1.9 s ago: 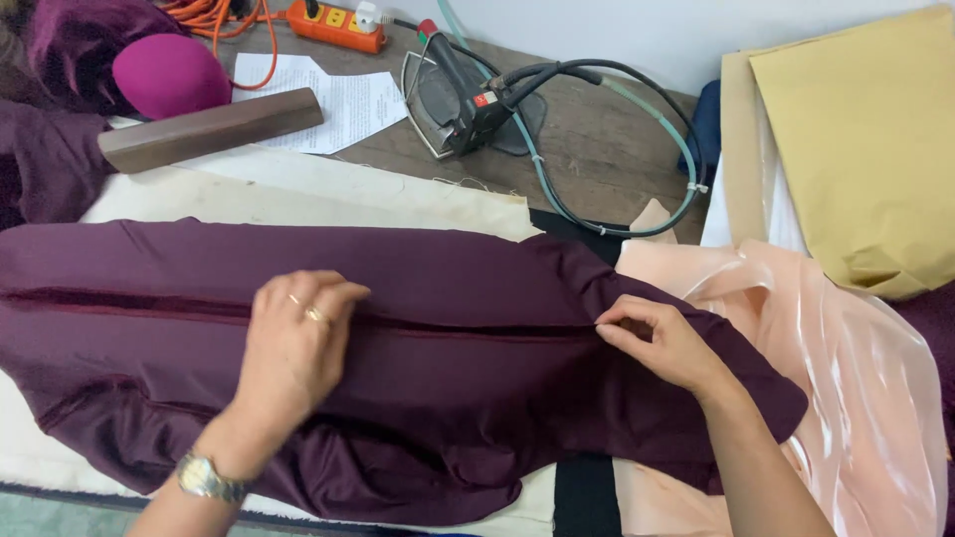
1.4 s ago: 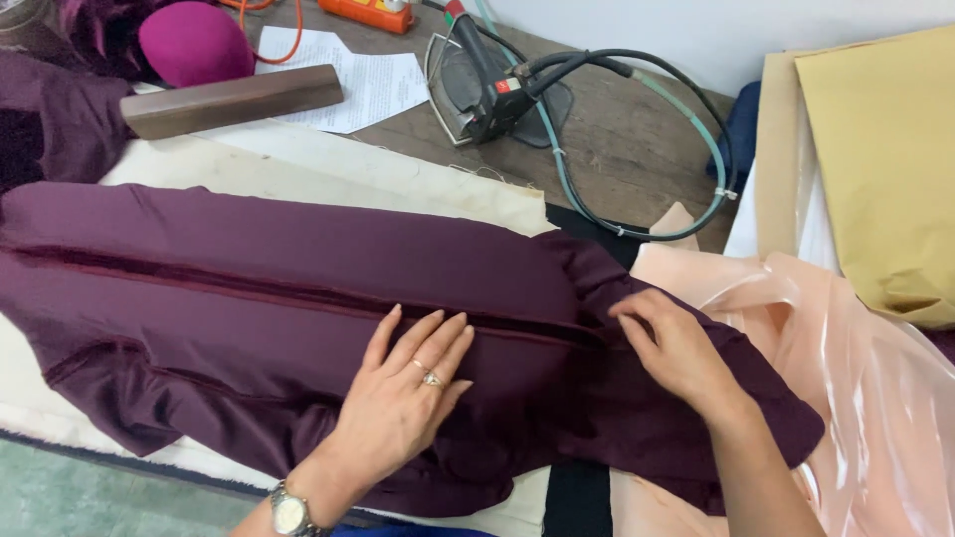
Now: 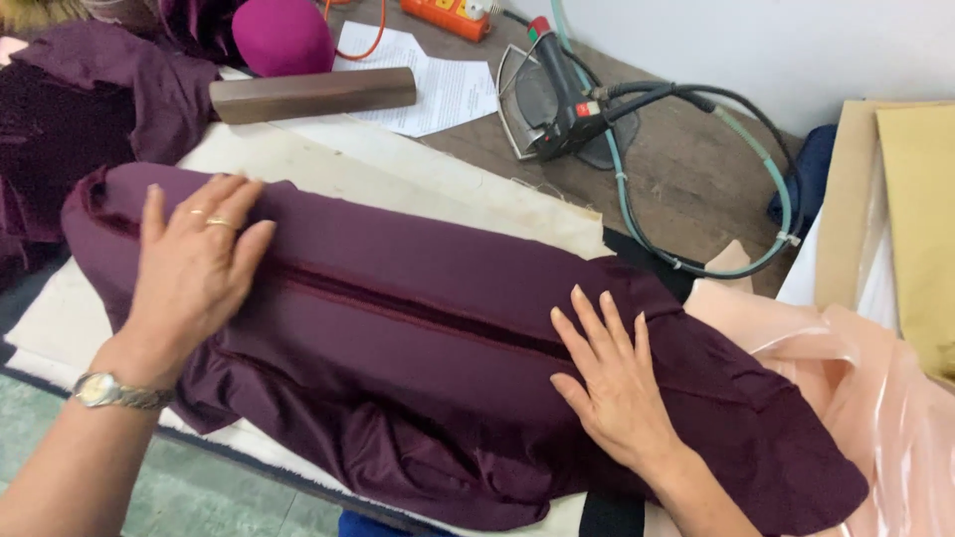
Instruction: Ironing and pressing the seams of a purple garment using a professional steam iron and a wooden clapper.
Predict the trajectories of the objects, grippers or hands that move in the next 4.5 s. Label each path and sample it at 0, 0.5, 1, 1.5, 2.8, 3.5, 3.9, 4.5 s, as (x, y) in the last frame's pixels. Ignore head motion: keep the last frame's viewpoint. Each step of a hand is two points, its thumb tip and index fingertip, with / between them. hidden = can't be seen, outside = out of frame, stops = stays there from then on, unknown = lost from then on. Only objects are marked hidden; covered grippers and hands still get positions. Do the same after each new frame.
purple garment: (425, 340) (398, 334) (381, 342) (408, 350) (405, 331) (383, 341) (411, 336) (411, 336)
steam iron: (548, 97) (548, 97) (554, 105) (611, 174) (570, 385) (409, 340) (312, 297) (328, 291)
left hand: (270, 230)/(260, 186) (315, 234)/(311, 195) (320, 236)/(318, 198) (318, 223)/(312, 190) (161, 266)/(171, 225) (130, 271)/(146, 237) (147, 147)/(156, 137) (297, 126)/(302, 100)
right hand: (553, 376)/(554, 313) (610, 126)/(611, 104) (533, 47)/(542, 75) (605, 123)/(621, 156) (561, 376)/(586, 385) (363, 337)/(458, 287) (256, 297)/(355, 292) (263, 307)/(356, 304)

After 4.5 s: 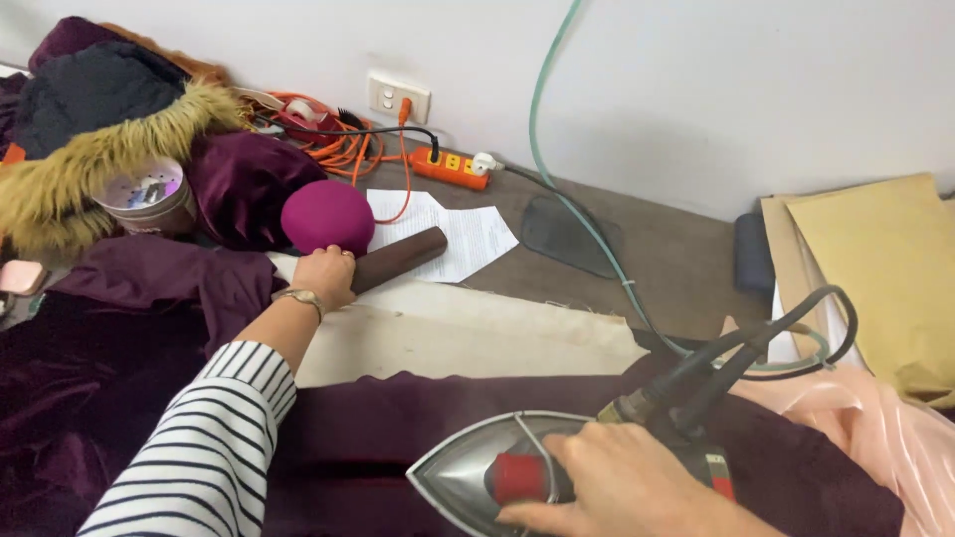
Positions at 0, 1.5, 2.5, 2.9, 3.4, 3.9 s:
purple garment: (492, 455) (492, 455) (492, 455) (492, 455) (523, 483) (632, 492)
steam iron: (530, 477) (785, 348) (582, 261) stops
wooden clapper: (373, 267) (662, 486) (669, 482) (428, 312) (446, 313) (580, 368)
left hand: (348, 291)/(346, 266) (634, 518)/(622, 455) (634, 518)/(626, 462) (427, 339)/(420, 295) (485, 326)/(464, 287) (739, 442)/(693, 430)
right hand: (503, 516)/(574, 486) (766, 297)/(771, 310) (624, 286)/(614, 289) (679, 364)/(655, 358) (661, 375)/(654, 367) (878, 369)/(857, 362)

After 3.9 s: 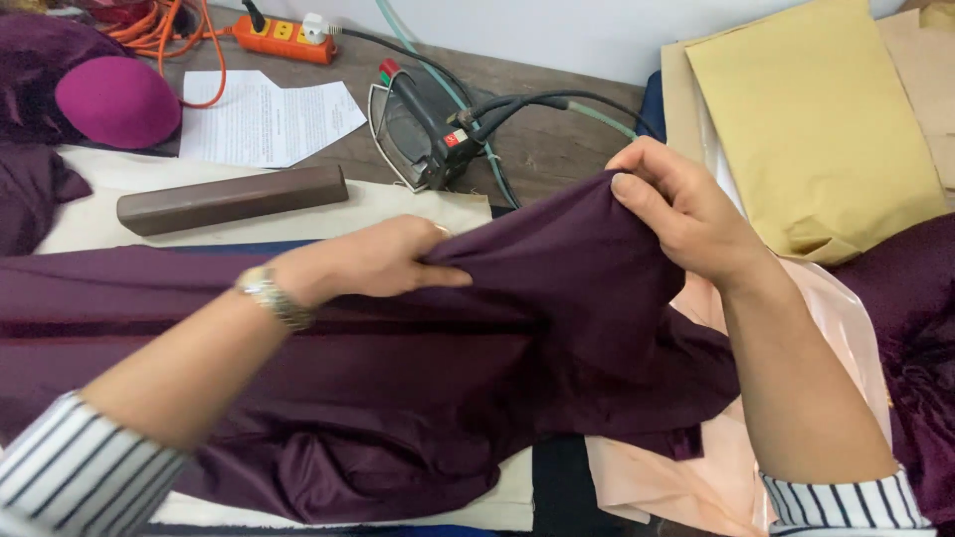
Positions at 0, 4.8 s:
purple garment: (395, 351) (275, 352)
left hand: (469, 283)/(435, 277) (2, 268)/(10, 270)
right hand: (619, 183)/(604, 180) (520, 279)/(518, 282)

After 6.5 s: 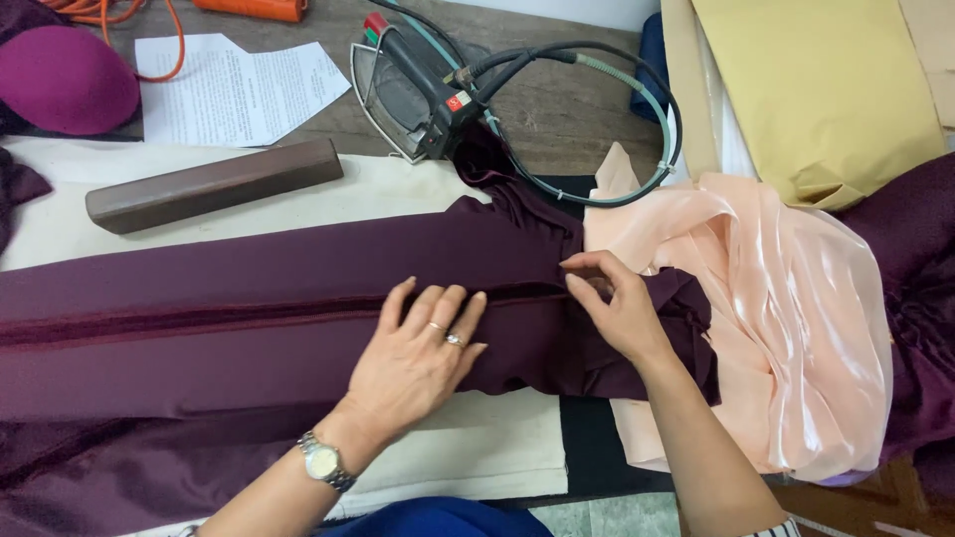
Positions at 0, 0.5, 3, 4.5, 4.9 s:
purple garment: (306, 340) (305, 342) (172, 372) (201, 358) (329, 321)
steam iron: (409, 92) (409, 92) (448, 317) (438, 317) (568, 295)
wooden clapper: (213, 186) (213, 186) (213, 186) (213, 186) (217, 167)
left hand: (480, 347)/(482, 298) (515, 356)/(512, 301) (93, 472)/(104, 414) outside (195, 199)/(181, 161)
right hand: (567, 280)/(564, 263) (557, 293)/(555, 278) (432, 305)/(513, 296) (421, 284)/(499, 288) (563, 255)/(590, 266)

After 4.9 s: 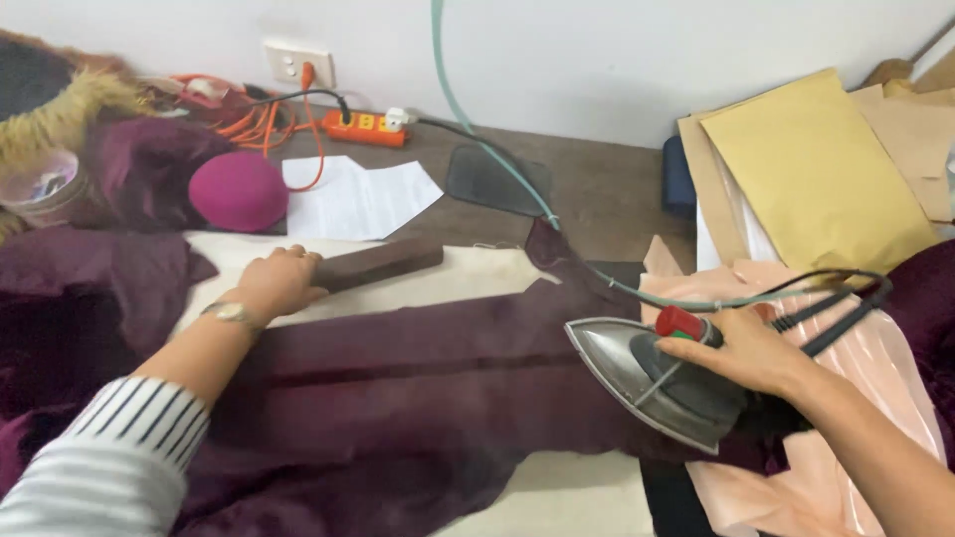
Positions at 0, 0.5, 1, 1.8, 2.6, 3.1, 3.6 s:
purple garment: (433, 403) (433, 403) (433, 403) (433, 403) (433, 403) (439, 410) (496, 369)
steam iron: (664, 377) (725, 370) (720, 371) (577, 223) (483, 195) stops
wooden clapper: (351, 270) (349, 260) (351, 397) (376, 254) (293, 244) (304, 249) (304, 249)
left hand: (325, 295)/(313, 264) (346, 284)/(340, 252) (360, 424)/(360, 354) (384, 288)/(379, 242) (330, 257)/(324, 224) (494, 263)/(482, 266) (599, 276)/(582, 286)
right hand: (661, 344)/(678, 353) (732, 325)/(773, 365) (722, 313)/(770, 355) (561, 182)/(571, 193) (487, 188)/(491, 188) (550, 313)/(553, 311) (642, 247)/(611, 230)

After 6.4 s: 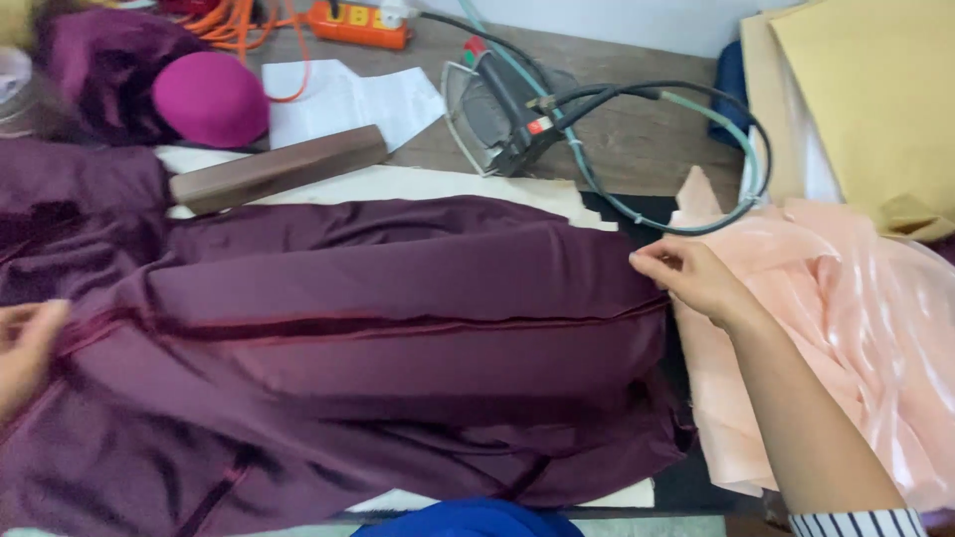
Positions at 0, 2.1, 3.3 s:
right hand: (633, 260)/(631, 265) (678, 340)/(681, 323) (468, 69)/(484, 87)

